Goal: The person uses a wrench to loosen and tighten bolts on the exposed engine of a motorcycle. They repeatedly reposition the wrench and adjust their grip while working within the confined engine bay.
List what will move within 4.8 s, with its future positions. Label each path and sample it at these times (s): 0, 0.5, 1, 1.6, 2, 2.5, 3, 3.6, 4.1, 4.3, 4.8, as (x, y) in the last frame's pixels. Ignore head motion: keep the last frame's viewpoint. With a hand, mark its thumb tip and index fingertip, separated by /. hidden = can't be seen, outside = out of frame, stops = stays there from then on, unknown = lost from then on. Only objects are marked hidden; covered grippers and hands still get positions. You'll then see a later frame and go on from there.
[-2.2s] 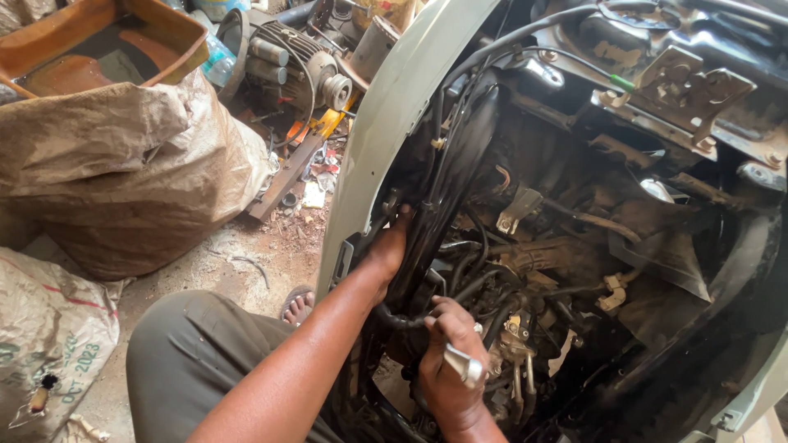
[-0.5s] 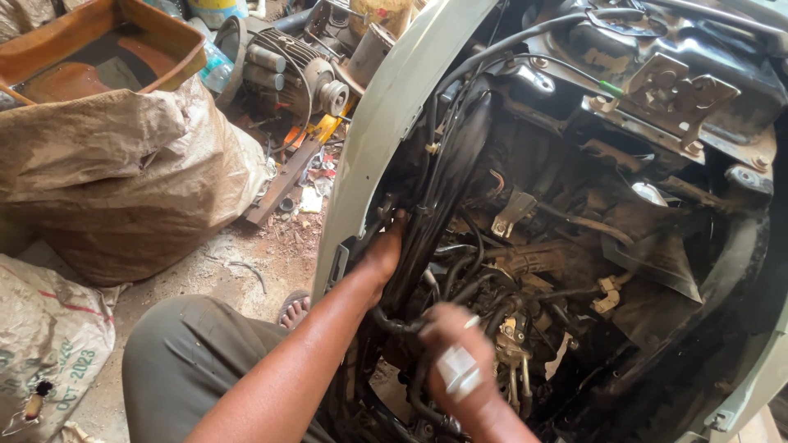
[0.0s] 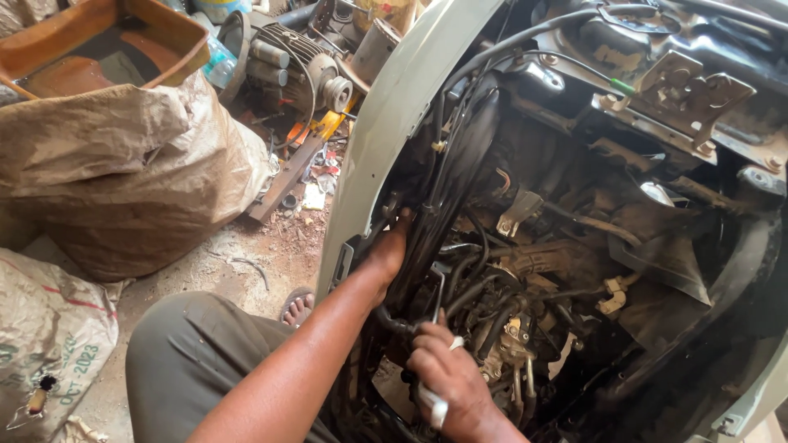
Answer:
silver offset ring wrench: (433, 342) (459, 316) (490, 218) (486, 231) (485, 225) (483, 223) (445, 317) (492, 211) (489, 235) (478, 247) (483, 226)
left hand: (403, 211)/(415, 231) (403, 211)/(427, 242) (402, 211)/(405, 226) (400, 213)/(410, 230) (399, 213)/(427, 238) (398, 212)/(425, 236) (398, 212)/(424, 242) (402, 212)/(410, 230) stops
right hand: (427, 360)/(419, 354) (444, 313)/(444, 306) (493, 196)/(482, 199) (472, 235)/(476, 228) (468, 228)/(471, 228) (469, 226)/(467, 232) (433, 302)/(434, 296) (486, 203)/(493, 201) (475, 234)/(476, 234) (467, 245)/(467, 239) (471, 226)/(469, 231)

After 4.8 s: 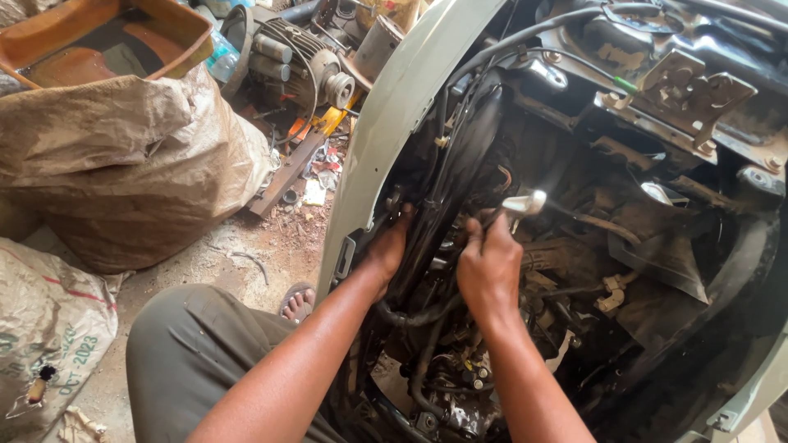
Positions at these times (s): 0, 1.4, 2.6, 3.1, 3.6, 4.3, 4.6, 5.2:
silver offset ring wrench: (488, 221) (468, 255) (504, 204) (470, 269) (477, 220) (430, 329) (444, 331) (423, 348)
left hand: (406, 207)/(413, 223) (407, 209)/(413, 223) (405, 210)/(400, 218) (406, 209)/(411, 226) (406, 208)/(410, 224) (404, 208)/(416, 225) (405, 208)/(424, 239) (403, 211)/(410, 226)
right hand: (475, 221)/(474, 227) (459, 254)/(459, 252) (499, 196)/(495, 209) (460, 264)/(457, 259) (470, 225)/(471, 221) (427, 322)/(423, 309) (434, 317)/(433, 314) (402, 351)/(415, 341)

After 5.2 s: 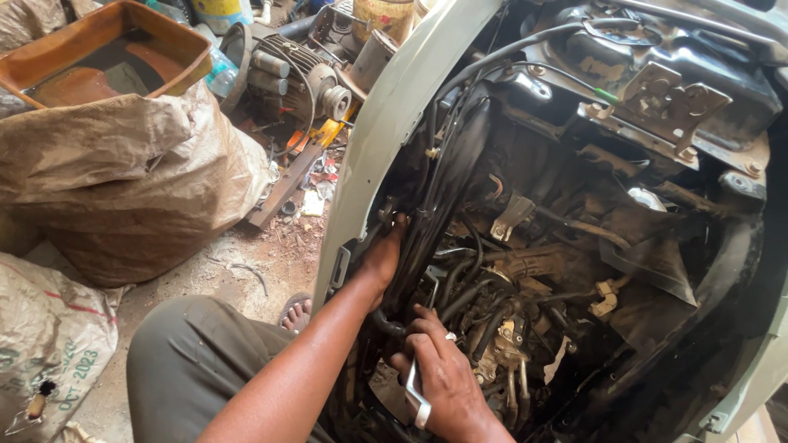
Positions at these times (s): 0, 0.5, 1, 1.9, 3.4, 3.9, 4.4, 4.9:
silver offset ring wrench: (419, 352) (428, 355) (450, 347) (471, 270) (464, 309) (480, 236) (442, 349) (430, 358)
right hand: (398, 355)/(410, 345) (409, 357)/(420, 349) (433, 341)/(435, 326) (462, 263)/(460, 262) (455, 304)/(450, 299) (476, 230)/(473, 238) (428, 337)/(428, 333) (411, 362)/(418, 357)

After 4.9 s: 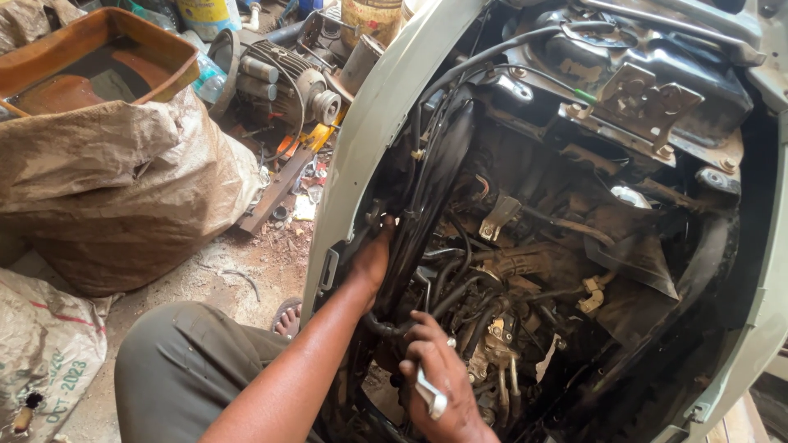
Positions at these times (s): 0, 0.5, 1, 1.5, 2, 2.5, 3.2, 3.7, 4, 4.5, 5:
silver offset ring wrench: (422, 352) (424, 345) (443, 324) (484, 218) (449, 269) (438, 331) (475, 254) (466, 226) (455, 271) (447, 270) (418, 327)
right hand: (404, 356)/(410, 351) (409, 344)/(414, 342) (423, 323)/(420, 323) (483, 206)/(472, 225) (439, 259)/(436, 262) (422, 319)/(418, 318) (469, 249)/(458, 259) (463, 216)/(452, 233) (444, 261)/(440, 266) (437, 263)/(437, 270) (404, 320)/(406, 315)

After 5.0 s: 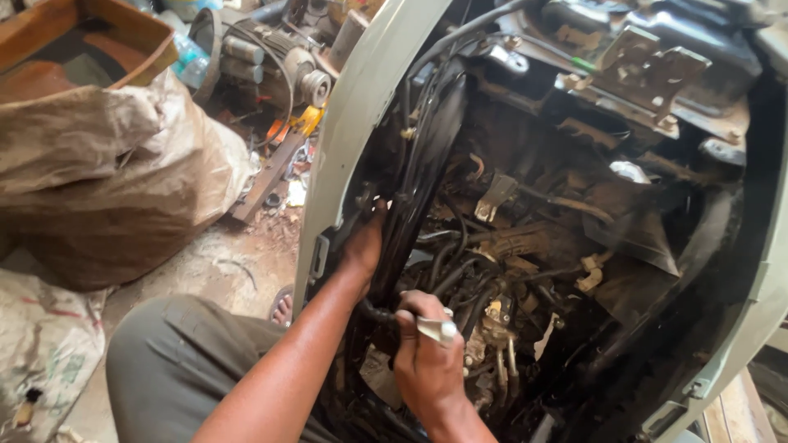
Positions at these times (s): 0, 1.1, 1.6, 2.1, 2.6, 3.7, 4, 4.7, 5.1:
silver offset ring wrench: (416, 314) (417, 329) (418, 330) (410, 339) (413, 340) (449, 296) (473, 198) (459, 236) (447, 246)
right hand: (402, 308)/(405, 303) (395, 329)/(402, 326) (395, 330)/(401, 324) (381, 353)/(386, 347) (388, 343)/(397, 341) (439, 289)/(434, 285) (471, 175)/(462, 192) (449, 228)/(445, 232) (437, 242)/(437, 248)

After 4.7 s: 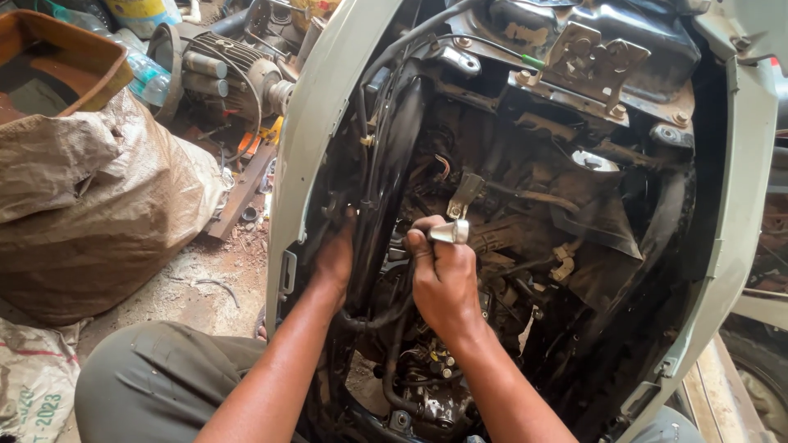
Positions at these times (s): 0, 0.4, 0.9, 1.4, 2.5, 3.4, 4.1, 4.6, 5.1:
silver offset ring wrench: (426, 236) (416, 247) (389, 334) (386, 344) (415, 321) (449, 198) (435, 219) (400, 339) (398, 339)
left hand: (348, 210)/(373, 222) (349, 213)/(371, 221) (347, 211)/(363, 215) (349, 213)/(368, 220) (350, 214)/(366, 219) (352, 214)/(352, 220) (350, 212)/(357, 213) (349, 211)/(369, 216) (353, 213)/(373, 220)
right hand: (415, 229)/(412, 233) (405, 244)/(406, 250) (363, 342)/(371, 336) (362, 354)/(370, 351) (390, 327)/(400, 326) (440, 186)/(438, 198) (429, 215)/(422, 224) (380, 336)/(386, 334) (376, 337)/(380, 333)

